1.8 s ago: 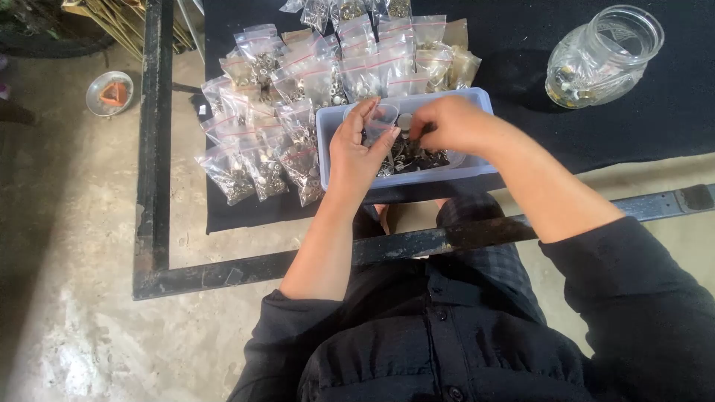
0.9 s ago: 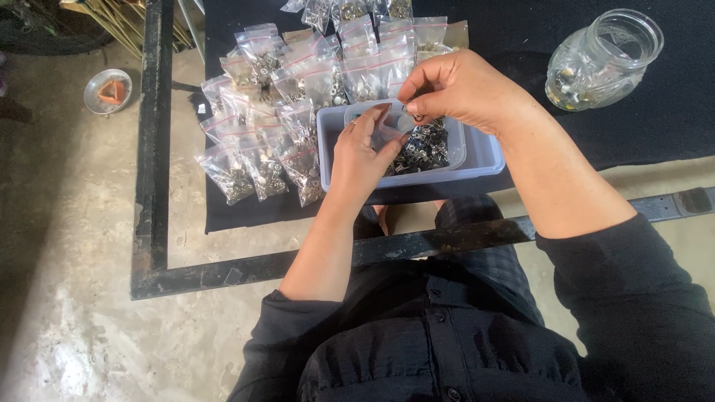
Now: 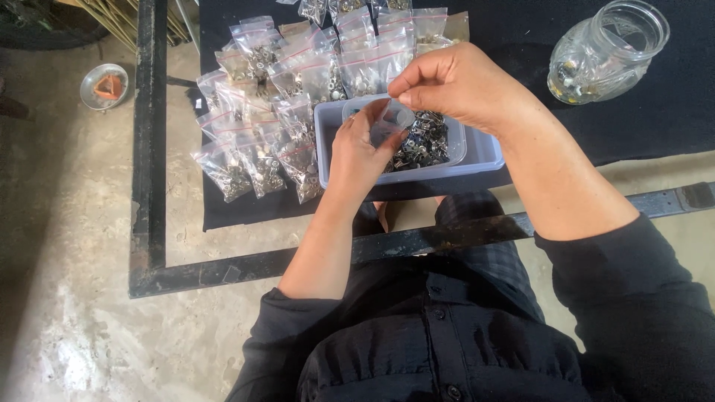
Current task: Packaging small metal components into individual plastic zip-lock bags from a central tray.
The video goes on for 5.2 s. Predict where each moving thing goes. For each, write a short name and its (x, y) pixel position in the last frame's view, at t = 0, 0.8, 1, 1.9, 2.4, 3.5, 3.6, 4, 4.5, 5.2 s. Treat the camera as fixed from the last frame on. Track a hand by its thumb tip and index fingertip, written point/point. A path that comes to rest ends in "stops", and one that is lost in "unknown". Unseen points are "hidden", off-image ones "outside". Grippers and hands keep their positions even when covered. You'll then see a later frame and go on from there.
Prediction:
small clear zip-lock bag: (388, 123) (380, 119) (381, 120) (390, 121) (390, 121) (375, 118) (377, 120) (398, 125) (393, 124) (373, 119)
left hand: (404, 133)/(386, 102) (395, 128)/(376, 96) (398, 130)/(378, 97) (405, 134)/(387, 104) (405, 134)/(387, 104) (391, 125)/(371, 94) (394, 128)/(375, 96) (404, 141)/(389, 102) (404, 139)/(391, 110) (391, 128)/(374, 100)
right hand: (402, 98)/(391, 91) (400, 163)/(402, 149) (416, 144)/(406, 139) (420, 105)/(401, 98) (420, 101)/(401, 91) (411, 135)/(405, 135) (417, 129)/(408, 126) (431, 100)/(419, 94) (409, 111)/(403, 113) (413, 158)/(407, 138)

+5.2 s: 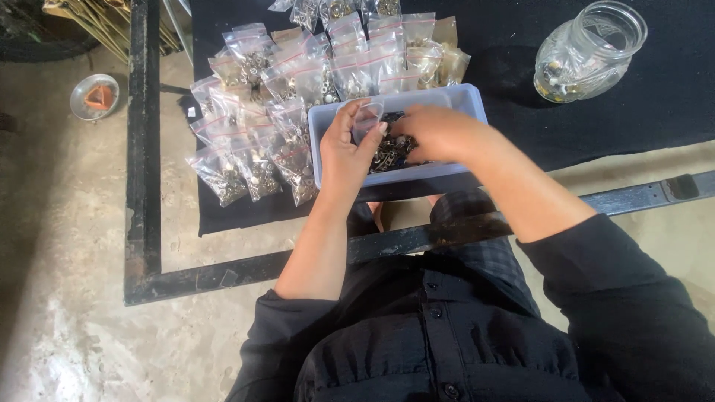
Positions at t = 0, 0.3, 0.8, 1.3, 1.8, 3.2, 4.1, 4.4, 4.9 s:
small clear zip-lock bag: (366, 118) (364, 118) (366, 118) (367, 118) (369, 120) (381, 125) stops
pinch of small metal parts: hidden hidden (408, 116) (415, 111) (422, 110) (387, 81) hidden hidden hidden
left hand: (384, 127)/(367, 101) (380, 126)/(363, 98) (381, 127)/(367, 101) (381, 126)/(367, 101) (385, 129)/(372, 103) (394, 135)/(378, 110) (395, 135)/(378, 110) (393, 135)/(379, 109) (396, 136)/(375, 94)
right hand: (406, 157)/(400, 137) (390, 155)/(388, 151) (404, 107)/(398, 102) (413, 101)/(406, 88) (414, 100)/(403, 78) (393, 82)/(385, 64) (385, 101)/(374, 86) (387, 104)/(372, 92) (399, 121)/(399, 129)

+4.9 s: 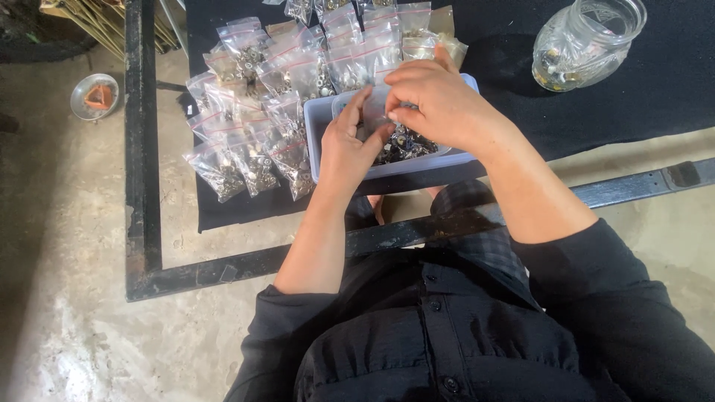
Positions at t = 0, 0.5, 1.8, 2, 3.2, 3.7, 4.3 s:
small clear zip-lock bag: (375, 114) (381, 125) (377, 125) (384, 135) (374, 137) (383, 137) (380, 137)
left hand: (392, 128)/(369, 85) (400, 143)/(390, 102) (365, 132)/(388, 112) (377, 143)/(393, 114) (373, 117)/(386, 108) (398, 145)/(395, 114) (396, 135)/(392, 131)
right hand: (394, 113)/(394, 120) (374, 102)/(385, 108) (388, 103)/(382, 103) (396, 108)/(393, 107) (409, 148)/(409, 140) (415, 106)/(409, 89) (397, 134)/(387, 129)

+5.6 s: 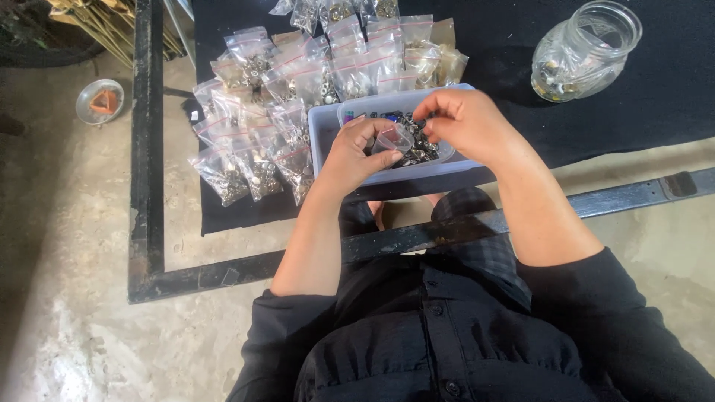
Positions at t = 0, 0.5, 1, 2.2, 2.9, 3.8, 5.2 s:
small clear zip-lock bag: (391, 142) (390, 142) (388, 138) (391, 129) (422, 63) (421, 74) (425, 77)
left hand: (402, 157)/(396, 131) (405, 158)/(389, 138) (403, 150)/(395, 129) (402, 155)/(392, 129) (397, 146)/(401, 131) stops
right hand: (434, 125)/(417, 118) (411, 126)/(388, 118) (429, 122)/(398, 130) (394, 134)/(390, 115) (427, 68)/(421, 54) (418, 84)/(420, 77) (591, 64)/(564, 68)

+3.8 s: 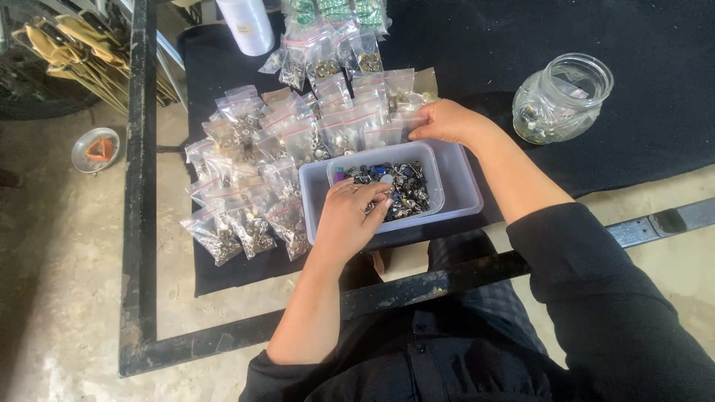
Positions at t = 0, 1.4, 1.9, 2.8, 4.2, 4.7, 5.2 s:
small clear zip-lock bag: hidden hidden hidden (603, 57) (368, 169) (369, 169) (377, 174)
clear glass jar: (560, 100) (560, 100) (560, 100) (560, 100) (560, 100) (545, 130) (545, 133)
left hand: (387, 203)/(389, 191) (386, 201)/(389, 185) (385, 201)/(388, 186) (388, 202)/(390, 186) (367, 185)/(365, 196) (364, 187)/(368, 202) (369, 189)/(370, 203)
right hand: (407, 137)/(409, 129) (570, 115)/(545, 117) (544, 80)/(564, 83) (613, 51)/(614, 54) (595, 82)/(633, 80) (582, 137)/(591, 116) (585, 136)/(588, 114)

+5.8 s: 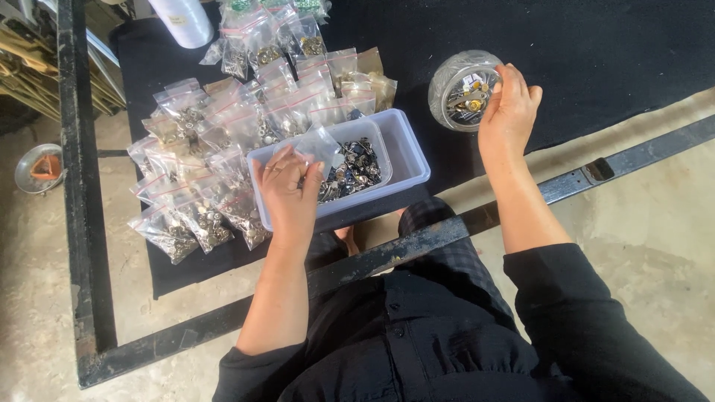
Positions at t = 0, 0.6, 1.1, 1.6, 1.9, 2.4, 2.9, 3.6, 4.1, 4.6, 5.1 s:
small clear zip-lock bag: (316, 148) (309, 149) (305, 150) (306, 160) (315, 165) (319, 162) (321, 160) (315, 163) (313, 163) (330, 183) (334, 183)
left hand: (318, 164)/(312, 189) (320, 163)/(316, 185) (312, 161)/(311, 186) (325, 167)/(319, 174) (328, 176)/(328, 176) (332, 173)/(328, 178) (327, 174)/(327, 181) (311, 173)/(315, 185) (317, 177)/(321, 188) (323, 185)/(325, 200) (351, 201)/(349, 165)
right hand: (498, 87)/(499, 66) (519, 57)/(511, 59) (519, 34)/(518, 21) (325, 172)/(315, 161) (325, 176)/(320, 160) (334, 157)/(330, 159) (331, 163)/(326, 169) (338, 166)/(321, 162) (331, 177)/(327, 174) (348, 207)/(351, 202) (361, 187)/(343, 187)

